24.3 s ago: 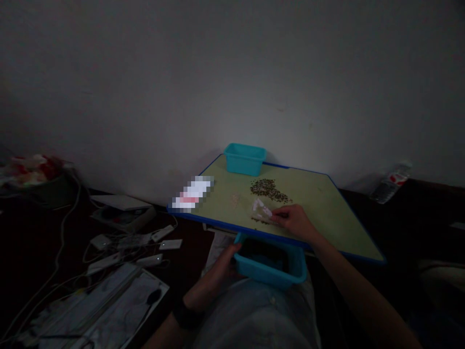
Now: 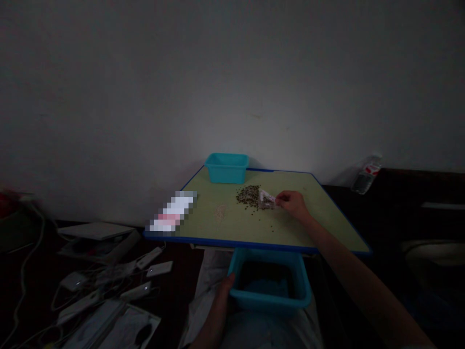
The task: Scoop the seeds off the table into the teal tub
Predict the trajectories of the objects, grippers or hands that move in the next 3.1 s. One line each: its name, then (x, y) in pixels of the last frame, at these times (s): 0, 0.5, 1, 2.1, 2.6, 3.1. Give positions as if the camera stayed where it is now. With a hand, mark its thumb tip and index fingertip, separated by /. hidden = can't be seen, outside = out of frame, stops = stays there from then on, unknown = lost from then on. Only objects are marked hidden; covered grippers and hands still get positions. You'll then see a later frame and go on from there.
small clear plastic packet: (267, 199) (264, 201) (260, 201) (259, 206) stops
right hand: (277, 201)/(275, 201) (271, 203)/(269, 203) (269, 205)/(268, 204) (268, 208)/(267, 208) stops

